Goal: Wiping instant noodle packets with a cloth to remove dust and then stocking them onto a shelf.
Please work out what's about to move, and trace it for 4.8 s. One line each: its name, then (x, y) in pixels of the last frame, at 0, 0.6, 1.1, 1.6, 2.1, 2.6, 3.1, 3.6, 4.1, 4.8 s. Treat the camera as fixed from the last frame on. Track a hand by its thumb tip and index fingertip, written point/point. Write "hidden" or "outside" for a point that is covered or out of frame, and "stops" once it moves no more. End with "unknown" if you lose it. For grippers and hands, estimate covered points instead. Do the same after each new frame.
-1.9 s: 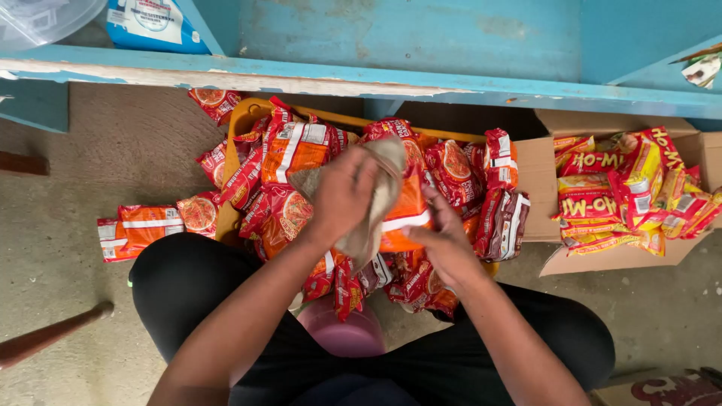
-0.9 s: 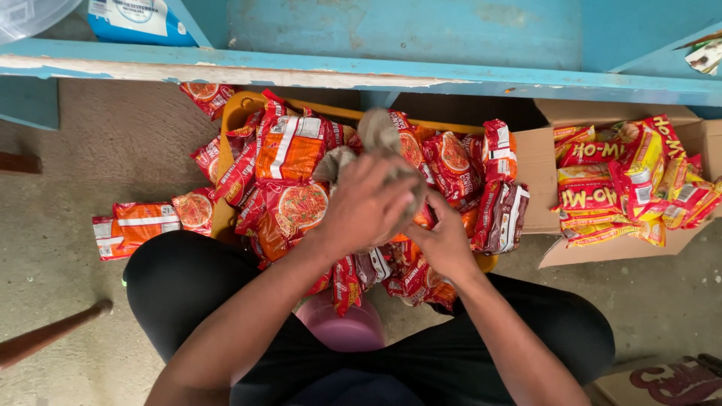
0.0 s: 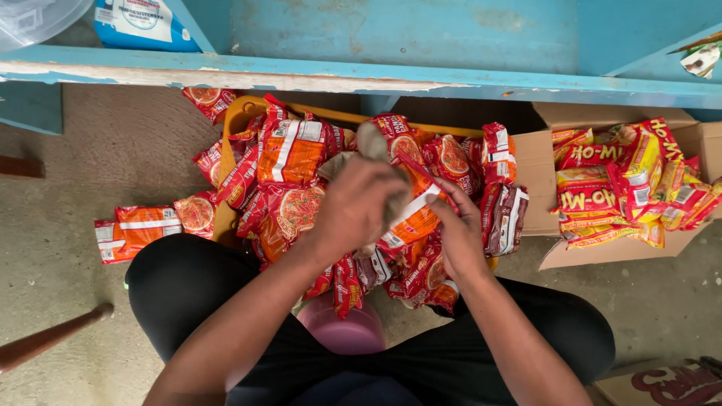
beige checked cloth: (375, 180) (372, 189) (382, 179) (380, 180) (353, 184) (395, 203) (372, 202) (386, 202) (373, 201) (375, 206)
red and orange Pancit Canton noodle packet: (411, 210) (410, 220) (418, 235) (416, 238) (399, 206) (411, 231) (406, 216) (407, 211) (409, 206) (392, 232)
left hand: (392, 191)/(407, 186) (397, 184)/(402, 180) (419, 211)/(423, 197) (425, 220)/(426, 202) (341, 134)/(352, 127) (404, 208)/(421, 185) (381, 180)/(379, 176) (404, 219)/(418, 196) (373, 167)/(376, 172) (392, 182)/(392, 177)
right hand: (432, 201)/(431, 182) (432, 199)/(412, 198) (440, 199)/(408, 211) (443, 198)/(408, 202) (445, 196)/(419, 184) (426, 209)/(403, 213) (447, 203)/(427, 203) (426, 203)/(412, 206) (414, 221)/(415, 193) (403, 236)/(401, 206)

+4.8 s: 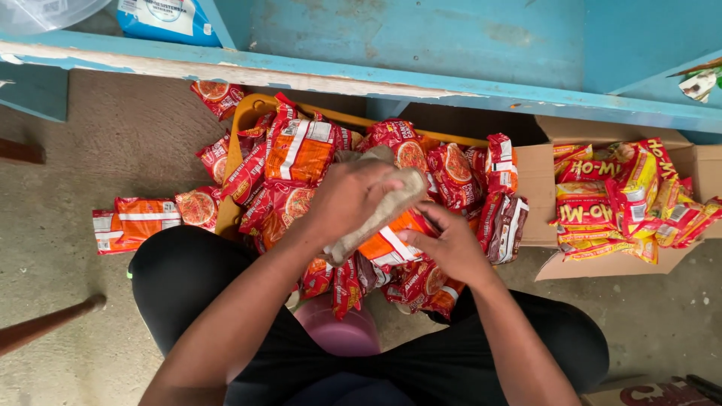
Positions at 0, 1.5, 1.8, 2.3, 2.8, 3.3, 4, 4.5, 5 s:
beige checked cloth: (381, 209) (355, 191) (350, 179) (334, 169) (340, 186) (349, 185) (383, 195) (389, 174) (358, 196)
red and orange Pancit Canton noodle packet: (395, 235) (398, 221) (424, 189) (418, 210) (433, 197) (436, 191) (453, 176) (404, 219) (475, 177)
left hand: (399, 185)/(398, 181) (364, 142)/(354, 142) (342, 129)/(345, 108) (399, 215)/(397, 188) (396, 166)/(394, 157) (347, 159)/(351, 139) (390, 218)/(411, 209) (401, 200)/(413, 177) (383, 217)/(388, 206)
right hand: (406, 239)/(405, 210) (408, 238)/(411, 216) (441, 207)/(449, 190) (451, 204)/(448, 177) (423, 218)/(435, 188) (430, 211)/(439, 188) (455, 199)/(450, 191) (412, 243)/(416, 225) (486, 194)/(484, 183)

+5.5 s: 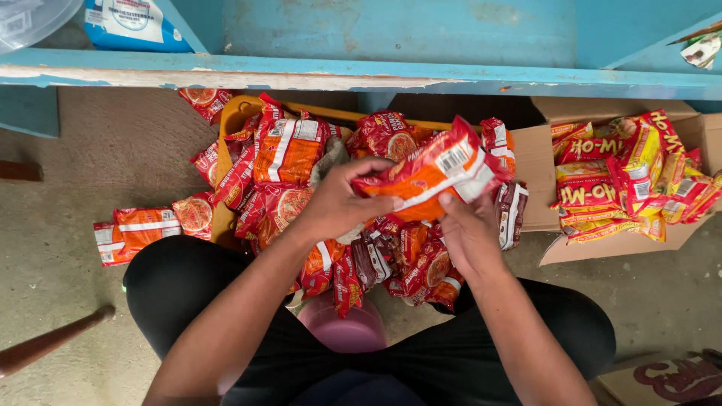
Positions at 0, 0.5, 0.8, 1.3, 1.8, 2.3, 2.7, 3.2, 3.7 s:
red and orange Pancit Canton noodle packet: (434, 177) (418, 210) (413, 207) (403, 166) (435, 202) (402, 196) (395, 194) (337, 15) outside
left hand: (393, 205)/(393, 168) (393, 211)/(390, 184) (386, 211)/(386, 185) (391, 190)/(380, 162) (374, 180)/(374, 138) (368, 199)/(376, 174) (365, 210)/(372, 176) (333, 57)/(314, 40) outside
right hand: (448, 203)/(462, 169) (482, 179)/(469, 142) (470, 178)/(446, 149) (394, 219)/(431, 159) (457, 216)/(423, 182) (444, 216)/(437, 177) (442, 210)/(443, 164) (439, 199)/(444, 157) (420, 222)/(419, 184)

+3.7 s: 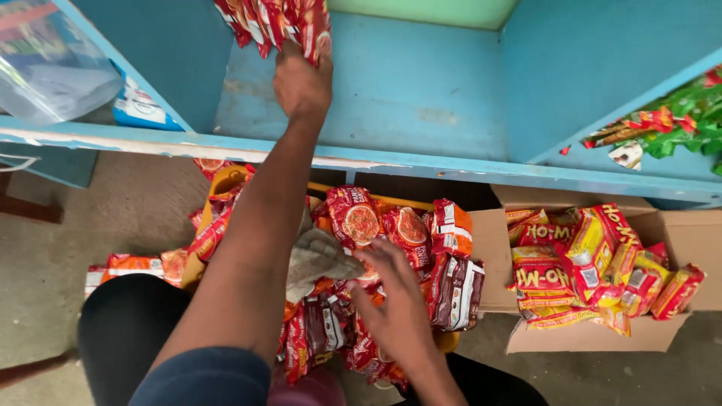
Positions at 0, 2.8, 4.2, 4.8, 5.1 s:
red and orange Pancit Canton noodle packet: (310, 25) hidden (351, 27) (345, 29) (342, 28)
right hand: (351, 286)/(354, 251) (343, 289)/(345, 257) (336, 34)/(345, 11) (332, 27)/(344, 15) (334, 28)/(338, 10)

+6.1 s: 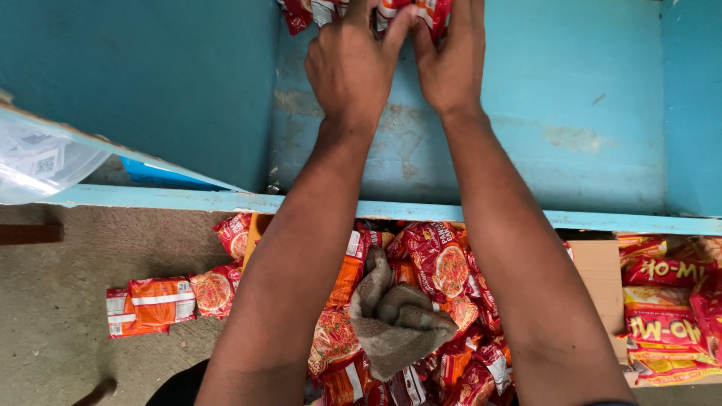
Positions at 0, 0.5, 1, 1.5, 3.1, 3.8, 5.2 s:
beige checked cloth: (397, 317) (397, 317) (397, 317) (397, 317) (397, 317) (397, 317) (411, 359)
red and orange Pancit Canton noodle packet: (432, 14) (438, 15) (440, 16) (440, 13) (436, 19) hidden (482, 104)
left hand: (406, 12)/(374, 5) (379, 10)/(374, 15) (392, 3)/(375, 14) (393, 3)/(385, 16) (394, 1)/(384, 17) (409, 60)/(401, 72) (386, 278)/(387, 265)
right hand: (418, 19)/outside (429, 23)/outside (419, 26)/outside (428, 24)/outside (419, 26)/outside (499, 79)/(535, 13) (442, 236)/(468, 207)

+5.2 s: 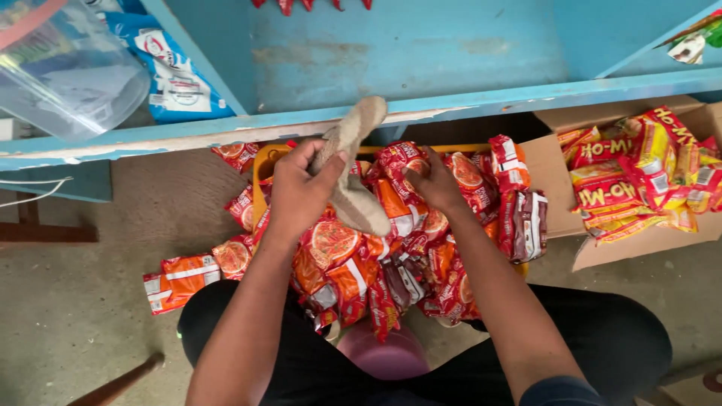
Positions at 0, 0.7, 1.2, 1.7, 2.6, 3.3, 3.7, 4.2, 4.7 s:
beige checked cloth: (352, 167) (392, 162) (370, 194) (379, 179) stops
red and orange Pancit Canton noodle packet: (406, 171) (411, 219) (432, 216) (444, 199) (436, 214) (440, 212) (439, 207) (455, 201) (459, 191)
left hand: (343, 161)/(342, 155) (413, 212)/(416, 189) (379, 172)/(381, 178) (401, 205)/(402, 191) (399, 212)/(404, 203) (388, 189)/(387, 182) (387, 188)/(386, 189) (401, 215)/(400, 206) (392, 210)/(396, 204)
right hand: (402, 172)/(421, 150) (419, 200)/(415, 188) (448, 239)/(460, 193) (477, 212)/(480, 182) (487, 205)/(479, 192) (497, 209)/(490, 204) (502, 208)/(497, 203) (520, 207)/(511, 205) (528, 205)/(521, 205)

